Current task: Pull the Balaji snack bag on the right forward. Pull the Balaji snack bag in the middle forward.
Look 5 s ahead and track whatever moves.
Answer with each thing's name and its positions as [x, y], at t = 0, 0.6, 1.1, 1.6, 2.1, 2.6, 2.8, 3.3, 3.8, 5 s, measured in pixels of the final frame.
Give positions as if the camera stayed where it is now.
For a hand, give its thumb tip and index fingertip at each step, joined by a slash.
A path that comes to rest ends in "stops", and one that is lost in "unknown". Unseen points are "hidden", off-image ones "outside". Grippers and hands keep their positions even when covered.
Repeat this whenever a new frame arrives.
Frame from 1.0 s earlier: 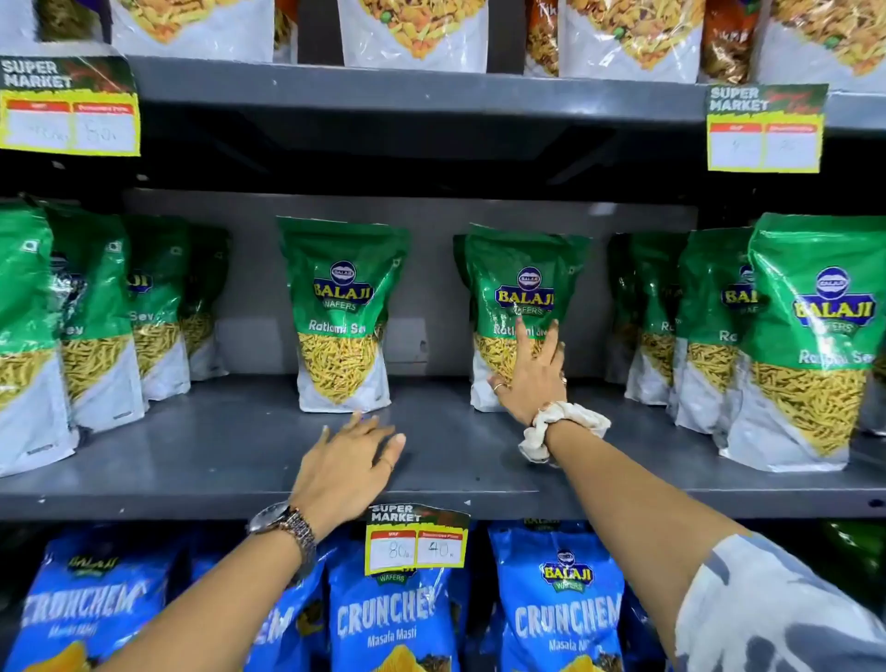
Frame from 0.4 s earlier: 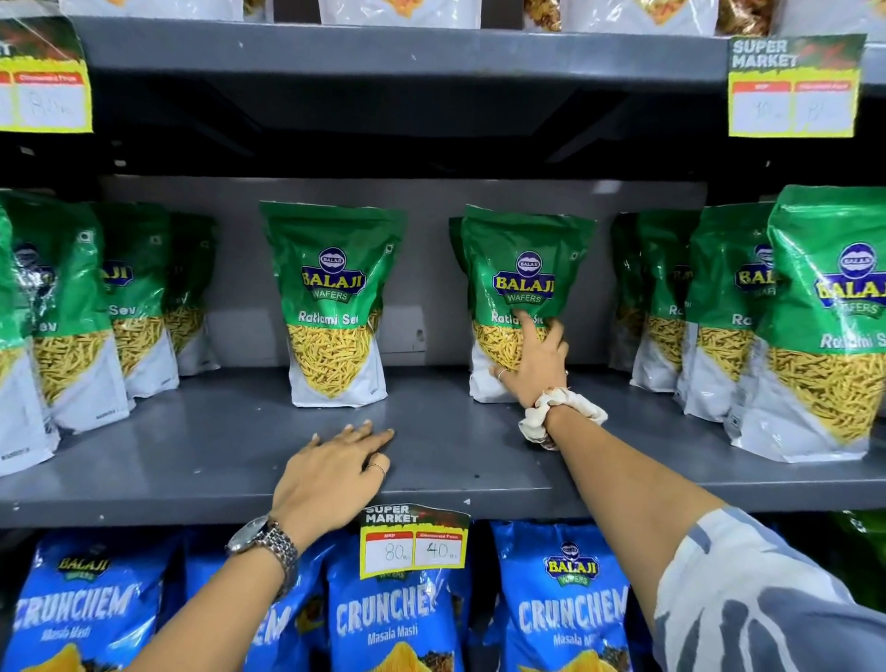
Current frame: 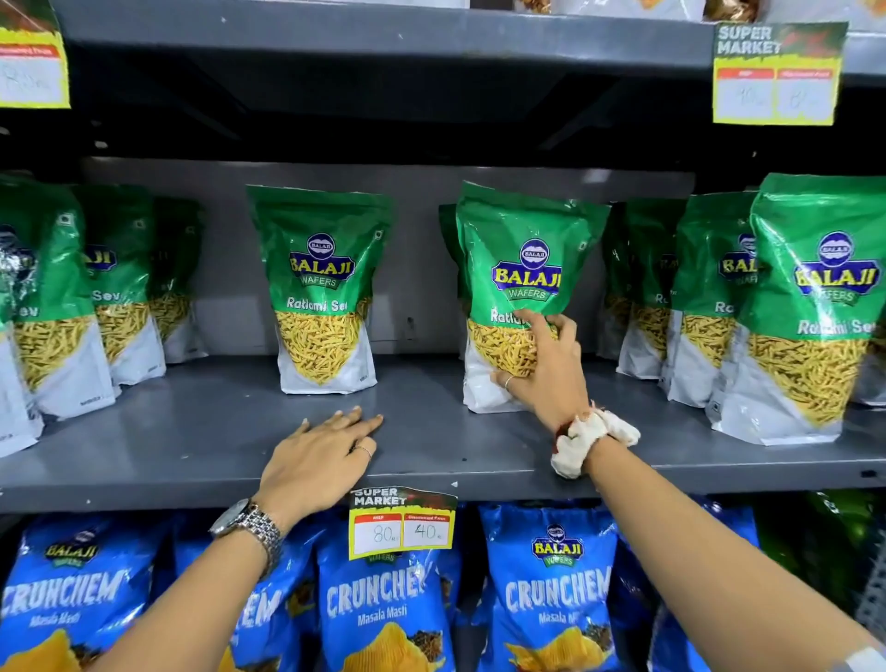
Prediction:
green Balaji Ratlami Sev bag: [523, 298] [556, 308] stops
green Balaji Ratlami Sev bag: [321, 291] [321, 291] [321, 291] [321, 291] [321, 291] [321, 289] [305, 292] [259, 304] [235, 311] [229, 306]
left hand: [368, 433]/[385, 408] [368, 432]/[385, 409] [364, 428]/[381, 411] [204, 431]/[213, 423] [90, 441]/[133, 422] [72, 454]/[139, 425] [78, 454]/[139, 428] [68, 455]/[142, 420] [86, 453]/[140, 421] [88, 453]/[143, 421]
right hand: [497, 377]/[517, 316] [516, 400]/[544, 328] [515, 402]/[544, 329] [408, 393]/[419, 345] [264, 343]/[304, 281] [281, 346]/[327, 285] [273, 354]/[307, 279] [221, 388]/[260, 289] [188, 405]/[230, 297] [196, 428]/[221, 362]

